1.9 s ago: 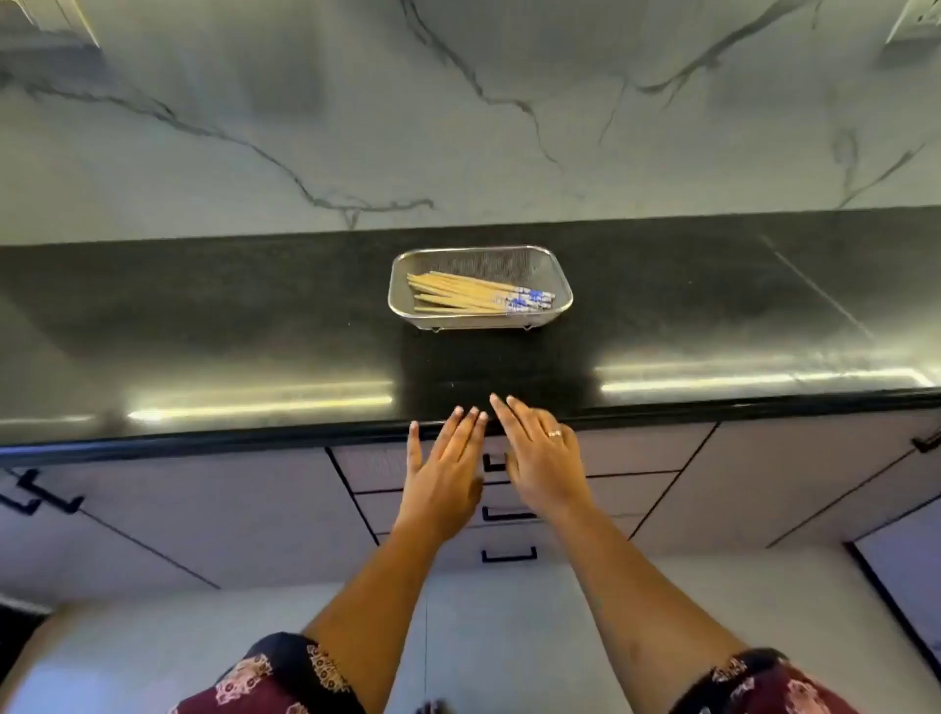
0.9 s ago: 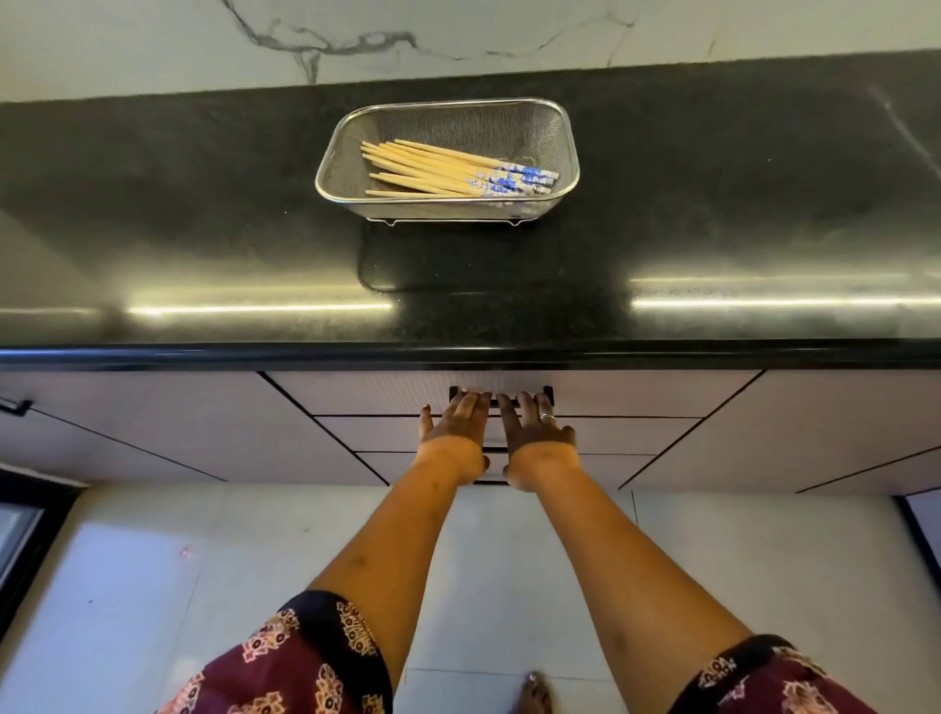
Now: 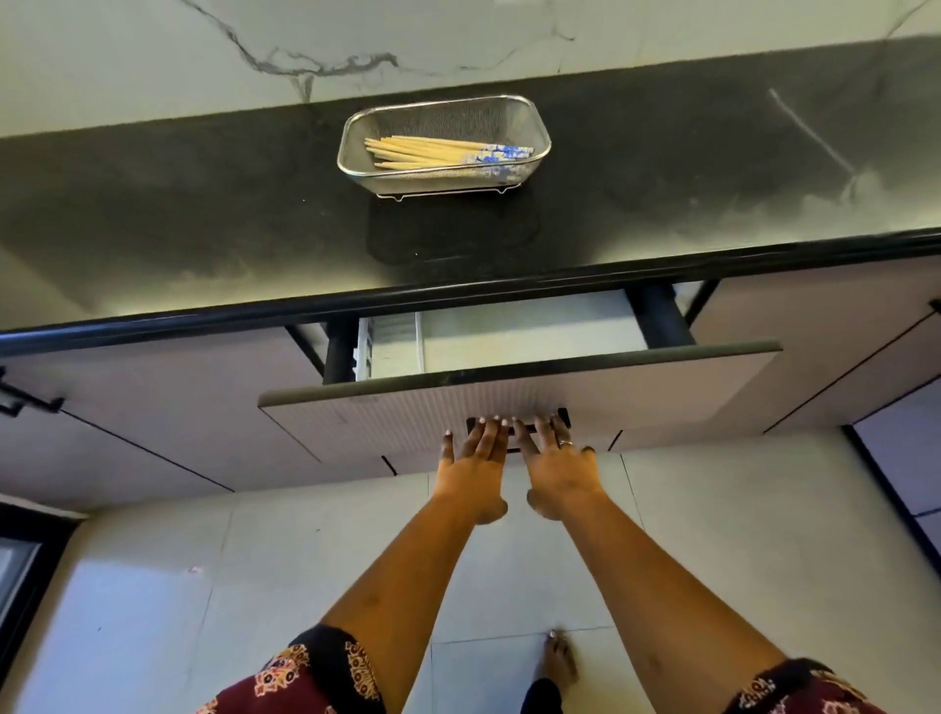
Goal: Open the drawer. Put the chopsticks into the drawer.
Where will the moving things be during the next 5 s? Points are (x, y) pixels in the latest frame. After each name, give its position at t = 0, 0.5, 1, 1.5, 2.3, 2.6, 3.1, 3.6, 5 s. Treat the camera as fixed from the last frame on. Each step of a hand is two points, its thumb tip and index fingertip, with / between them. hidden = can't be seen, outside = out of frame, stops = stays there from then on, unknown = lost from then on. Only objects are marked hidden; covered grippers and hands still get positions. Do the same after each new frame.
wide kitchen drawer with black handle: (518, 371) (518, 396) (525, 446) (536, 466) (564, 434) stops
left hand: (505, 499)/(502, 420) (452, 526)/(427, 443) (451, 653)/(433, 548) (438, 713)/(431, 610) (300, 326)/(271, 265) (262, 268)/(241, 210) (183, 205)/(187, 152) (272, 163)/(289, 124) (359, 132)/(380, 133)
right hand: (534, 486)/(518, 416) (499, 538)/(495, 444) (516, 662)/(508, 547) (503, 709)/(513, 646) (308, 331)/(342, 251) (275, 280)/(303, 208) (231, 241)/(254, 179) (330, 163)/(348, 152) (426, 165)/(429, 158)

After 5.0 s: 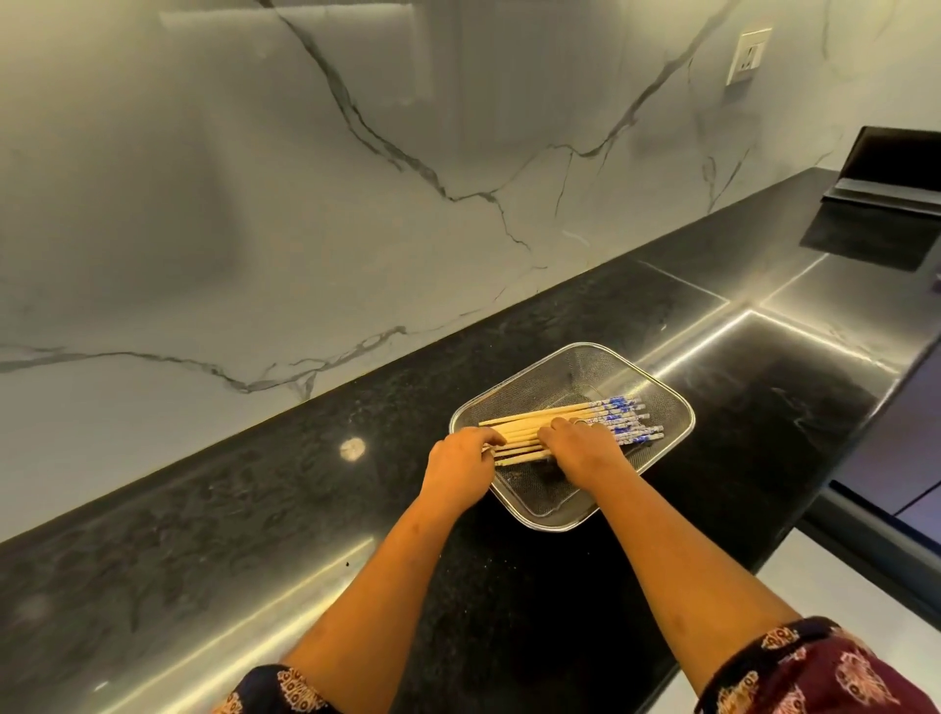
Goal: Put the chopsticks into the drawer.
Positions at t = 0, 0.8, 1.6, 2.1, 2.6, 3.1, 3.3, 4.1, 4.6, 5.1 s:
bunch of wooden chopsticks with blue-patterned ends: (566, 442) (523, 382) (448, 436) (450, 448) (455, 457) (391, 421) (411, 431) (524, 491) (734, 684) outside
left hand: (487, 448)/(505, 438) (478, 364)/(469, 340) (445, 407)/(462, 410) (451, 429)/(470, 428) (450, 452)/(474, 452) (354, 404)/(364, 398) (380, 419)/(389, 412) (507, 505)/(510, 484) outside/(784, 702) outside
right hand: (555, 448)/(544, 436) (502, 359)/(495, 352) (416, 430)/(396, 416) (428, 457)/(416, 445) (431, 479)/(418, 476) (496, 459)/(460, 463) (530, 457)/(479, 447) (621, 604)/(603, 592) outside outside

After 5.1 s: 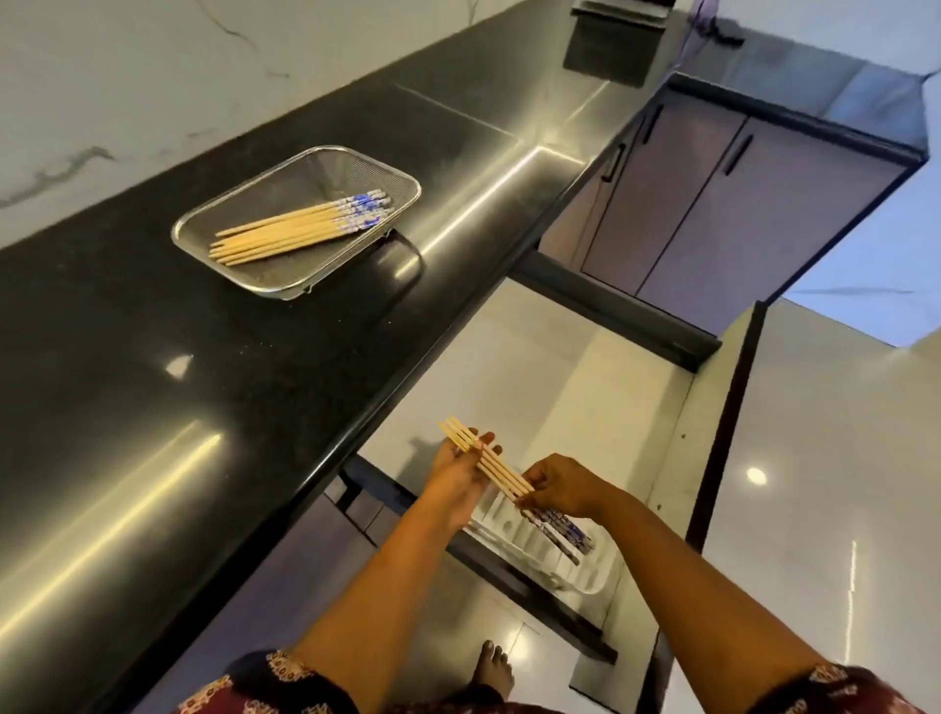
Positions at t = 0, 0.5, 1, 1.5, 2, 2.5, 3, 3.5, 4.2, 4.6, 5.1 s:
bunch of wooden chopsticks with blue-patterned ends: (518, 489) (507, 532) (499, 531) (502, 534) (503, 533) (508, 531) stops
left hand: (483, 447)/(483, 435) (418, 468)/(430, 454) (422, 479)/(433, 460) (421, 480)/(434, 464) (424, 481)/(434, 465) (426, 478)/(433, 456) (387, 366)/(389, 344) (204, 249)/(210, 226) (199, 242)/(222, 230) (192, 230)/(210, 210) (182, 226)/(189, 198)
right hand: (516, 503)/(519, 501) (520, 543)/(536, 542) (516, 534)/(518, 528) (527, 529)/(523, 523) (523, 532)/(520, 527) (546, 542)/(538, 546) (444, 429)/(428, 427) (312, 238)/(300, 240) (295, 245)/(284, 238) (284, 235)/(280, 240) (287, 238)/(274, 232)

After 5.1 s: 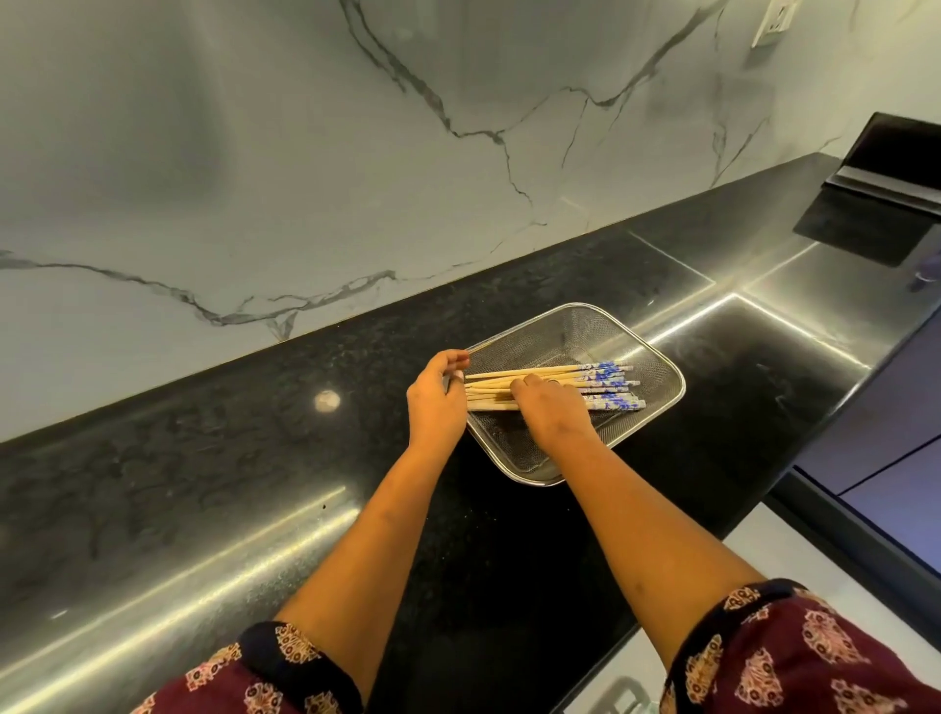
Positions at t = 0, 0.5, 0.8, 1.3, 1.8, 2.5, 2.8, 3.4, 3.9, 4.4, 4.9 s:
bunch of wooden chopsticks with blue-patterned ends: hidden (553, 399) (549, 357) (501, 374) (465, 345) (528, 358) (559, 380) (775, 590) outside outside outside
left hand: (453, 378)/(468, 354) (453, 378)/(465, 358) (439, 365)/(445, 342) (529, 390)/(549, 397) (502, 352)/(517, 357) (597, 402)/(607, 402) (631, 419)/(642, 405) (871, 674)/(877, 663) outside outside/(659, 698) outside
right hand: (531, 400)/(518, 388) (529, 404)/(518, 391) (525, 353)/(517, 353) (485, 323)/(477, 319) (608, 405)/(531, 398) (680, 414)/(599, 394) (678, 412)/(627, 416) (818, 602)/(796, 590) outside outside outside

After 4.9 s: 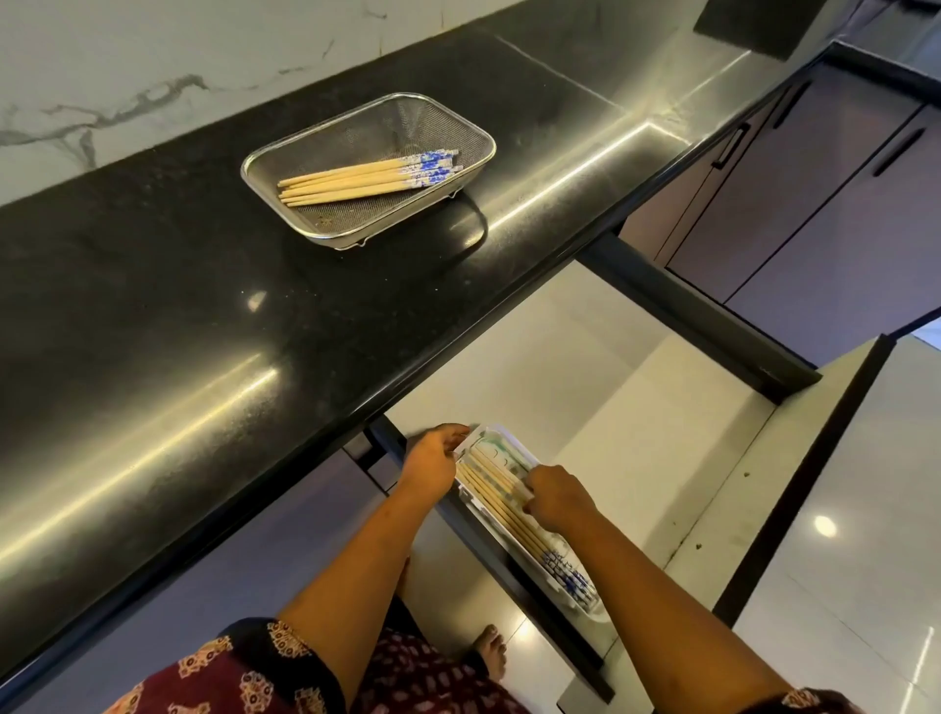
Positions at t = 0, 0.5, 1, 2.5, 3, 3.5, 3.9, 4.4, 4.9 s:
left hand: (452, 452)/(467, 435) (448, 454)/(463, 439) (446, 448)/(458, 438) (511, 493)/(517, 470) (512, 496)/(525, 475) (466, 387)/(484, 368) (317, 200)/(329, 178) (309, 187)/(328, 175) (310, 191)/(321, 185)
right hand: (526, 502)/(527, 488) (527, 491)/(527, 485) (514, 482)/(515, 480) (546, 520)/(549, 491) (543, 528)/(544, 501) (491, 412)/(487, 414) (391, 200)/(382, 201) (358, 202)/(350, 178) (348, 189)/(344, 176)

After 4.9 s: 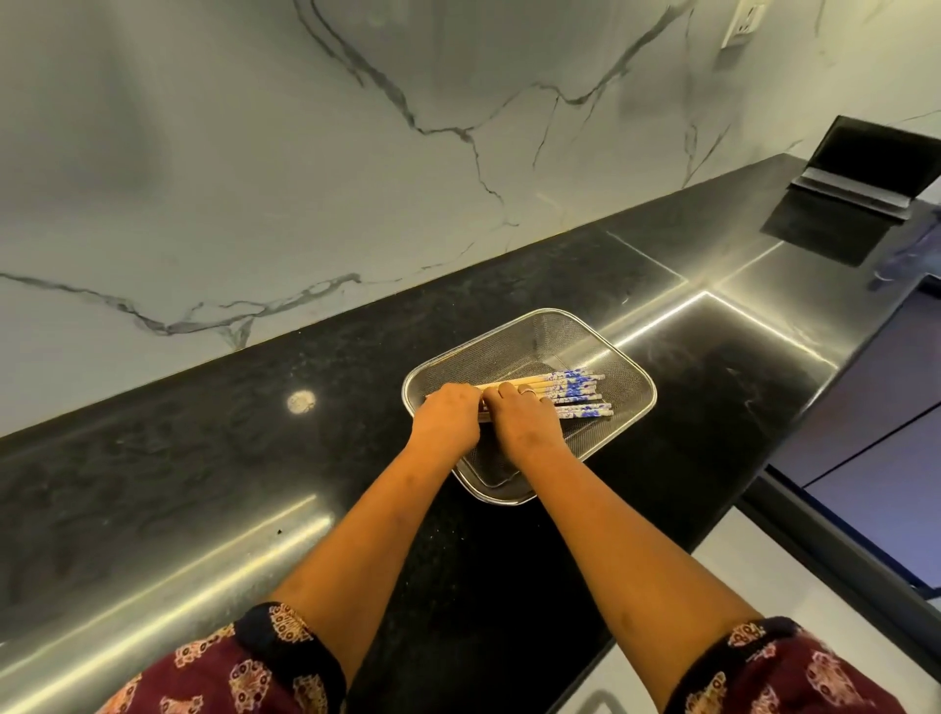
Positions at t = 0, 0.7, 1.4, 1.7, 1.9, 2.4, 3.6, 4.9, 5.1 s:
bunch of wooden chopsticks with blue-patterned ends: (518, 390) (515, 391) (514, 349) (503, 348) (533, 408) (558, 460) outside outside outside
left hand: (463, 413)/(471, 404) (461, 408)/(469, 396) (455, 337)/(454, 330) (495, 307)/(519, 307) (510, 326)/(534, 344) (516, 376)/(535, 383) outside outside outside
right hand: (498, 411)/(491, 393) (497, 417)/(492, 391) (479, 335)/(475, 321) (474, 287)/(472, 289) (478, 357)/(478, 374) (674, 474)/(602, 495) outside outside outside

